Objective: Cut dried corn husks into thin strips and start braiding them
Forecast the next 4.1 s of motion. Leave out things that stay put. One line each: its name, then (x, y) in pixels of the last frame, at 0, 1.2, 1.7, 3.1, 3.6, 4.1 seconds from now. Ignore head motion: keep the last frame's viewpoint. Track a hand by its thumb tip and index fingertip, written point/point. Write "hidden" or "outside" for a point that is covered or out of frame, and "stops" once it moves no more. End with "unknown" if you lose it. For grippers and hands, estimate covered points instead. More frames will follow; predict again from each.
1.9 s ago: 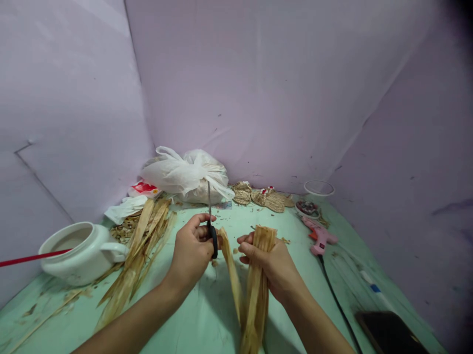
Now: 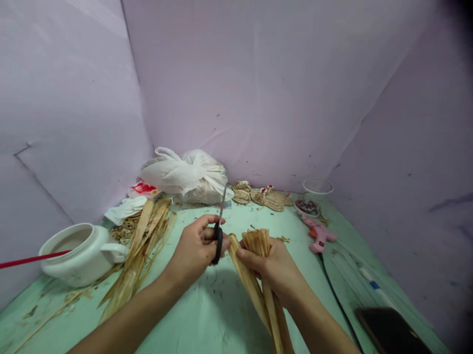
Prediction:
black-handled scissors: (220, 226) (225, 253) (225, 253) (153, 207) (164, 187) (222, 235)
bundle of dried corn husks: (270, 285) (285, 276) (285, 275) (276, 273) (270, 275) (258, 282)
golden ribbed corn husk: (249, 280) (265, 265) (267, 264) hidden hidden hidden
pale tapered corn husk: hidden hidden hidden hidden (157, 211) (220, 259)
left hand: (236, 243)/(224, 224) (220, 267)/(214, 268) (220, 270)/(224, 271) (148, 221)/(146, 216) (159, 204)/(163, 186) (220, 252)/(226, 237)
right hand: (234, 252)/(242, 251) (253, 245)/(265, 249) (252, 242)/(266, 247) (253, 239)/(259, 239) (250, 232)/(249, 231) (247, 233)/(249, 231)

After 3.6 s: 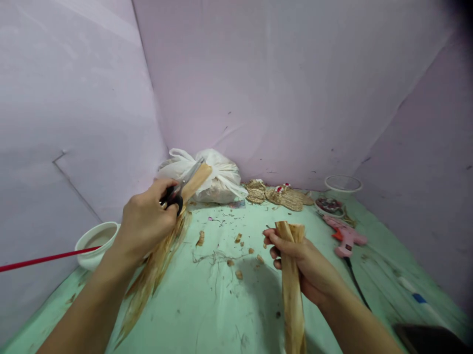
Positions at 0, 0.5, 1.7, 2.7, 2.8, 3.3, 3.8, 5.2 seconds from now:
black-handled scissors: (180, 188) (238, 236) (235, 228) (220, 226) (227, 233) (240, 253) (240, 253) (247, 247)
bundle of dried corn husks: (292, 280) (279, 286) (288, 296) (301, 293) (303, 293) (308, 292) (308, 287) (284, 291)
pale tapered corn husk: (174, 211) (236, 260) (266, 292) (282, 277) (285, 277) (292, 276) (296, 274) hidden
narrow pointed corn husk piece: hidden hidden hidden (213, 289) (213, 304) (213, 304) (213, 304) (234, 293)
left hand: (176, 205)/(179, 186) (237, 254)/(242, 238) (240, 243)/(235, 225) (223, 239)/(221, 228) (235, 248)/(229, 238) (232, 265)/(238, 269) (230, 264)/(233, 271) (243, 259)/(251, 247)
right hand: (269, 234)/(267, 233) (265, 234)/(267, 233) (253, 256)/(257, 257) (267, 245)/(271, 243) (270, 243)/(273, 244) (271, 246)/(273, 246) (271, 248)/(277, 250) (255, 248)/(257, 249)

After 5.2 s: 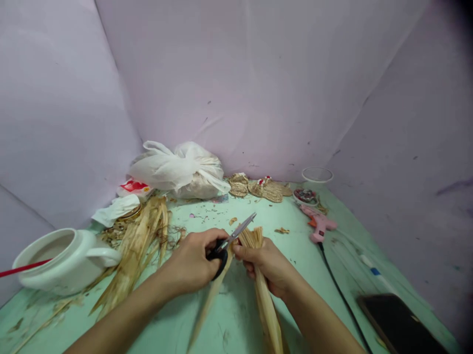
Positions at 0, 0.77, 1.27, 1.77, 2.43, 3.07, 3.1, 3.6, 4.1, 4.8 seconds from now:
black-handled scissors: (226, 243) (198, 222) (211, 223) (208, 223) (220, 248) (220, 247) (220, 247) (218, 246) (182, 208) (169, 198)
bundle of dried corn husks: (262, 283) (302, 263) (271, 279) (266, 287) (281, 281) (286, 280) (286, 281) (287, 285) (287, 264) (286, 265)
narrow pointed corn husk piece: (211, 293) (267, 218) (267, 298) (252, 284) (269, 265) (271, 262) (271, 262) (270, 267) (289, 255) hidden
left hand: (222, 256)/(231, 242) (192, 234)/(199, 224) (226, 242)/(214, 224) (226, 236)/(212, 222) (217, 266)/(213, 271) (220, 269)/(225, 265) (220, 269)/(226, 263) (214, 266)/(226, 254) (190, 222)/(187, 207) (168, 213)/(170, 202)
right hand: (234, 244)/(237, 244) (290, 215)/(296, 213) (245, 244)/(244, 233) (234, 259)/(238, 252) (247, 246)/(253, 242) (253, 243)/(257, 242) (252, 244)/(257, 242) (248, 250)/(257, 248) (283, 214)/(277, 218) (283, 218)/(282, 217)

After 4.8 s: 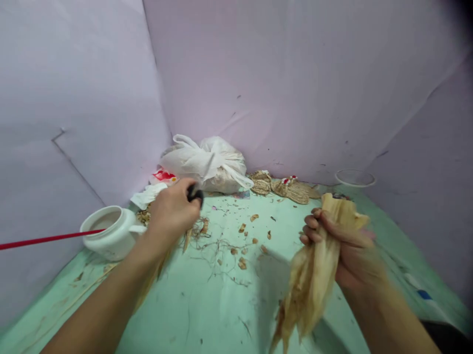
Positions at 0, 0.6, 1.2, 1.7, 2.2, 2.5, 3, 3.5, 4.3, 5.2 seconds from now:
black-handled scissors: (198, 188) (192, 199) (234, 227) (236, 238) (207, 202) (236, 240) (241, 249) (243, 250) (203, 218) (178, 173)
bundle of dried corn husks: (319, 265) (310, 269) (275, 276) (275, 275) (300, 275) (317, 281) (312, 284) (309, 285) (306, 280) (311, 275)
long pale corn husk strip: hidden hidden (240, 234) (244, 245) (310, 291) (333, 294) (330, 300) (324, 300) hidden hidden
tangle of brown corn silk: hidden hidden hidden hidden hidden hidden hidden hidden (217, 275) (195, 227)
left hand: (198, 202)/(198, 192) (188, 209)/(191, 201) (221, 237)/(234, 230) (220, 244)/(236, 239) (212, 214)/(208, 206) (236, 259)/(235, 258) (232, 262)/(244, 264) (240, 262)/(248, 259) (199, 223)/(206, 217) (191, 192)/(184, 170)
right hand: (319, 218)/(316, 217) (297, 220)/(303, 228) (261, 231)/(264, 228) (268, 231)/(277, 230) (280, 231)/(283, 225) (283, 240)/(291, 232) (277, 248)/(286, 240) (273, 250)/(285, 246) (280, 229)/(277, 225) (279, 230)/(288, 233)

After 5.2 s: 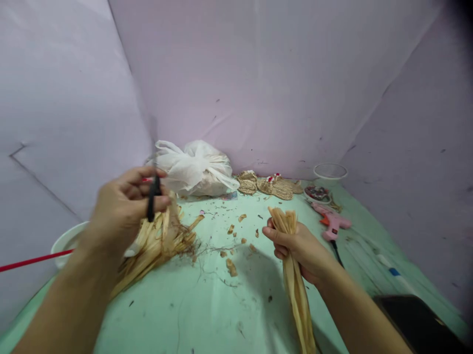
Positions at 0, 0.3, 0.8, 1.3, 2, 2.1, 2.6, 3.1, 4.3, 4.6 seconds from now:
black-handled scissors: (154, 182) (217, 215) (228, 223) (229, 233) (208, 217) (224, 235) (238, 252) (178, 203) (213, 224) (216, 226)
bundle of dried corn husks: (293, 270) (281, 274) (268, 280) (283, 264) (298, 270) (296, 269) (294, 274) (297, 270) (266, 267) (273, 267)
thin corn husk strip: (148, 231) (155, 258) (240, 239) (251, 235) (323, 282) (322, 283) (332, 289) (310, 288) hidden hidden
tangle of brown corn silk: (176, 236) (214, 268) (223, 274) stops
left hand: (169, 200)/(161, 178) (233, 237)/(223, 212) (246, 239)/(231, 218) (236, 252)/(236, 238) (219, 228)/(213, 218) (228, 248)/(229, 241) (232, 268)/(238, 274) (181, 211)/(183, 203) (226, 240)/(219, 223) (222, 244)/(220, 230)
right hand: (262, 229)/(272, 231) (255, 238)/(264, 232) (242, 244)/(253, 236) (274, 221)/(289, 217) (279, 224)/(277, 218) (276, 225)/(278, 221) (266, 238)/(270, 231) (266, 229)/(269, 225) (255, 226)/(256, 224) (259, 227)/(266, 225)

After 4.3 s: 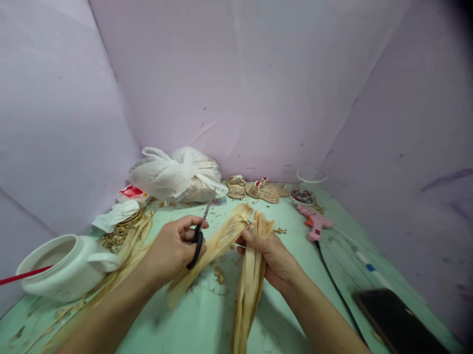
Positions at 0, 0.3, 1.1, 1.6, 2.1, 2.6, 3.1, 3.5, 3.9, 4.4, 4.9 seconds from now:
black-handled scissors: (200, 231) (203, 233) (215, 239) (211, 243) (221, 254) (226, 258) (225, 259) (188, 220) (191, 221) (195, 211) (226, 230)
bundle of dried corn husks: (252, 272) (259, 272) (256, 292) (280, 276) (268, 282) (273, 281) (273, 283) (280, 285) (256, 287) (256, 287) (249, 280)
wide pale corn husk: (214, 248) (220, 251) (232, 271) (230, 268) (230, 268) (230, 268) (230, 268) (230, 268) (230, 268) (212, 252) (237, 284)
left hand: (212, 247)/(206, 230) (209, 251)/(208, 237) (227, 261)/(220, 238) (211, 262)/(220, 252) (224, 269)/(227, 273) (220, 284)/(234, 269) (219, 287)/(236, 269) (199, 231)/(196, 218) (197, 235)/(198, 224) (200, 228)/(199, 211) (235, 250)/(232, 230)
right hand: (241, 232)/(243, 229) (245, 232)/(252, 229) (230, 270)/(221, 261) (253, 233)/(257, 232) (237, 249)/(245, 246) (241, 246)/(250, 245) (240, 250)/(249, 247) (242, 248)/(259, 248) (231, 254)/(231, 249) (224, 251)/(229, 247) (232, 237)/(229, 231)

